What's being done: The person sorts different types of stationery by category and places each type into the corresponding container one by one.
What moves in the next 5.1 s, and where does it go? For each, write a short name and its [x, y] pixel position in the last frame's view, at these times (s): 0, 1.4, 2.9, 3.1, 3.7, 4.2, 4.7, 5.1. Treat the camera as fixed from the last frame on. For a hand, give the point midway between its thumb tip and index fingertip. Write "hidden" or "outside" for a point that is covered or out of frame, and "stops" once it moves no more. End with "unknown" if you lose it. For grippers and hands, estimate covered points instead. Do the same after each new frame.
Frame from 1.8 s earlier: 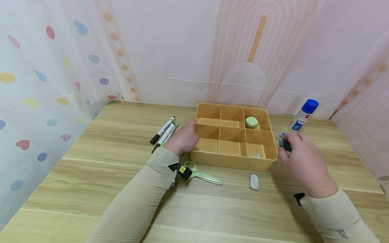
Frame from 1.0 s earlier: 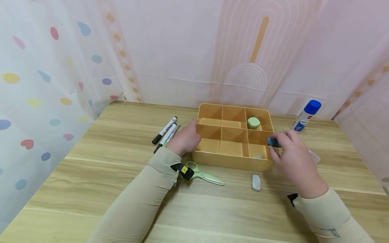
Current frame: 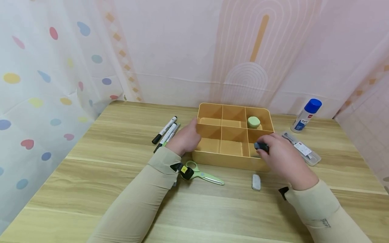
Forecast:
dark blue eraser: [261, 146] [252, 152] stops
right hand: [248, 148] [243, 153] [241, 149] [242, 147] [246, 154] [245, 160] [243, 172] [241, 177]

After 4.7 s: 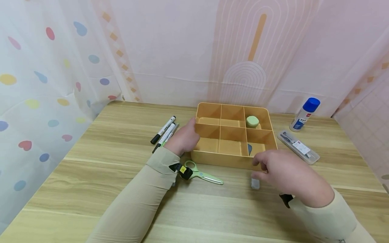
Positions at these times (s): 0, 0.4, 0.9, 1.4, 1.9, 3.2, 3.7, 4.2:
right hand: [242, 172] [240, 176] [240, 179] [240, 182] [239, 182] [238, 179] stops

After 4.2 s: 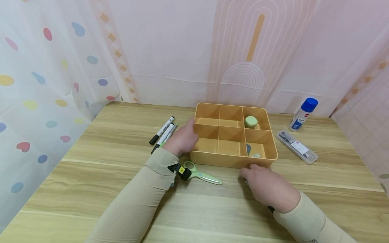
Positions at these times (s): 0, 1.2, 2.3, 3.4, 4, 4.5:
light gray eraser: [247, 181] [246, 181] [247, 173] [256, 151] [257, 149] [258, 148]
right hand: [236, 180] [238, 184] [233, 174] [242, 151] [243, 149] [243, 147]

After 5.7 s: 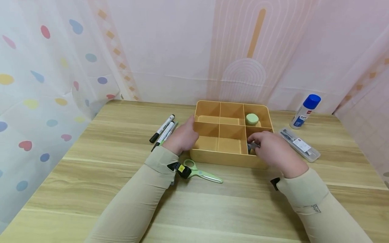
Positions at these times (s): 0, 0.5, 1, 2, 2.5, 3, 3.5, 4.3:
light gray eraser: [254, 145] [252, 146] [251, 147] [251, 148] [250, 149] [250, 150] [251, 150] [252, 153]

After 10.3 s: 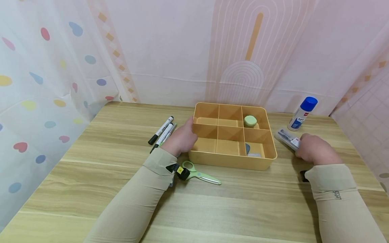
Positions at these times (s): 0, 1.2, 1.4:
clear plastic compass case: [294, 143] [295, 131] hidden
right hand: [292, 150] [290, 139] unknown

